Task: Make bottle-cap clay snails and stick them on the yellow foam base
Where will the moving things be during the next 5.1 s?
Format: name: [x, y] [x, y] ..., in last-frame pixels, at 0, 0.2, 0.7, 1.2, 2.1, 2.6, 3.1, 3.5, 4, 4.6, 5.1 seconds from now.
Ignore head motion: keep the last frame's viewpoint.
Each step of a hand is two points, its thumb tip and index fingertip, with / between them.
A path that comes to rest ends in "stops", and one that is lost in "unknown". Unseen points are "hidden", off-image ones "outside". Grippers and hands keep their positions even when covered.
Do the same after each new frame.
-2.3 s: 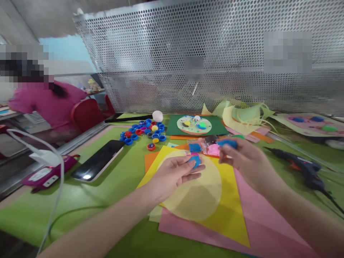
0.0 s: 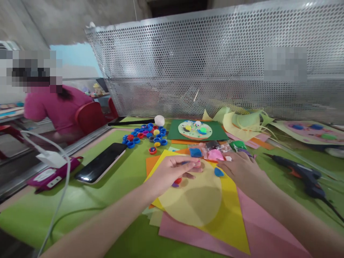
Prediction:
blue clay roll: [187, 168] [188, 169] [193, 176] [197, 175] [193, 159] [192, 168] [197, 176] [195, 176] [193, 160] [187, 165] [188, 170]
left hand: [195, 161]/[198, 160] [203, 168]/[202, 159] [208, 177]/[200, 159] [209, 174]/[203, 164] [194, 161]/[196, 155] [202, 168]/[204, 169] [206, 178]/[206, 168] [209, 179]/[200, 160] [193, 157]/[194, 149] [190, 155]/[190, 164] [199, 175]/[195, 166]
right hand: [220, 162]/[218, 163] [209, 176]/[205, 166] [218, 181]/[207, 178] [209, 183]/[203, 180] [209, 175]/[205, 174] [211, 170]/[207, 170] [215, 181]/[202, 171] [215, 183]/[203, 173] [211, 173]/[209, 172] [213, 187]/[210, 196] [221, 192]/[210, 194]

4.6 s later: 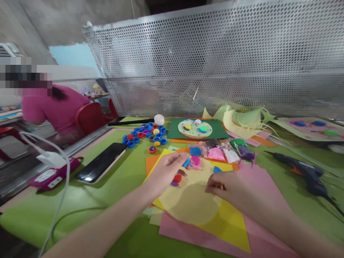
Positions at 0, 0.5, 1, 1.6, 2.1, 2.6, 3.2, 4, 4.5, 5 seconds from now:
blue clay roll: [186, 163] [188, 169] [190, 171] [187, 164] [188, 163] hidden hidden hidden hidden [172, 182]
left hand: [189, 154]/[189, 162] [199, 173]/[195, 164] [200, 174]/[198, 160] [189, 154]/[187, 145] [190, 156]/[191, 151] [198, 166]/[200, 166] [211, 192]/[218, 159] unknown
right hand: [213, 185]/[210, 194] [221, 190]/[210, 192] [209, 178]/[203, 177] [213, 177]/[198, 170] [212, 182]/[202, 181] [212, 176]/[200, 175] [211, 147]/[186, 147] [163, 178]/[179, 126] [171, 207]/[179, 133] [187, 174]/[192, 126]

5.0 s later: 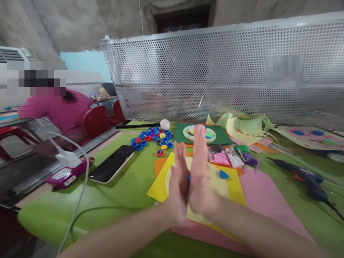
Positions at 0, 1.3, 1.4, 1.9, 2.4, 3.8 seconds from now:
blue clay roll: [189, 178] [207, 168] [205, 168] [198, 163] [204, 173] [203, 170]
left hand: [177, 160]/[180, 143] [216, 173]/[219, 177] [212, 169]/[212, 181] [198, 152]/[202, 162] [210, 164]/[210, 172] [213, 166]/[210, 174]
right hand: [206, 170]/[206, 131] [217, 130]/[218, 113] [213, 128]/[214, 114] [202, 173]/[197, 151] [205, 177]/[201, 158] [200, 183]/[204, 182]

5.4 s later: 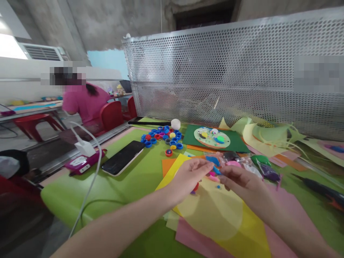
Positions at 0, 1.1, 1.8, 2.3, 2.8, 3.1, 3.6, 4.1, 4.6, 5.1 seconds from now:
blue clay roll: [216, 171] [204, 163] [210, 177] [186, 146] [193, 156] [191, 154] [208, 172] [203, 166] [194, 157] [192, 153]
grey bottle cap: hidden hidden [164, 141] [164, 141] [164, 141] [164, 141] [164, 141] [164, 141] [178, 147] [196, 155]
blue bottle cap: hidden hidden [181, 145] [182, 141] [183, 137] [184, 135] [219, 166] [175, 142] hidden hidden
left hand: [214, 162]/[214, 170] [208, 156]/[211, 157] [218, 169]/[216, 173] [192, 139]/[193, 144] [198, 147]/[199, 152] [197, 145]/[195, 150] [214, 164]/[208, 166] [210, 156]/[209, 163] [201, 146]/[202, 155] [197, 143]/[199, 149]

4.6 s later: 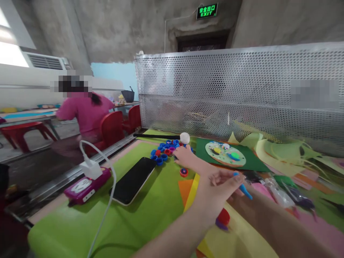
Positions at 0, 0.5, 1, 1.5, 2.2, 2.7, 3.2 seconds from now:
blue clay roll: [243, 188] [245, 184] [278, 239] outside outside stops
grey bottle cap: [197, 166] [221, 176] [254, 191] [288, 218] [269, 220] [268, 215] [265, 214]
dark blue hot glue gun: [334, 207] [334, 207] [334, 207] [334, 207] hidden hidden outside
left hand: [245, 172]/[243, 182] [244, 169]/[238, 174] [281, 230]/[272, 226] [284, 251]/[274, 250] [272, 231]/[266, 212] [269, 223]/[272, 204] [268, 223]/[261, 203]
right hand: [172, 159]/[172, 154] [171, 155]/[170, 153] [249, 177]/[241, 178] [295, 217]/[274, 197] [336, 199]/[335, 202] unknown

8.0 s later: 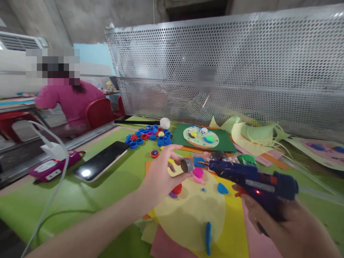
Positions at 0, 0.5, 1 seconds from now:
grey bottle cap: [187, 166] [191, 169] [198, 180]
dark blue hot glue gun: [258, 186] [323, 155] [334, 203]
left hand: [190, 171]/[181, 149] [191, 174]/[185, 153] [197, 185]/[193, 166]
right hand: [240, 199]/[246, 206] [324, 161]/[317, 181] [324, 169]/[327, 179]

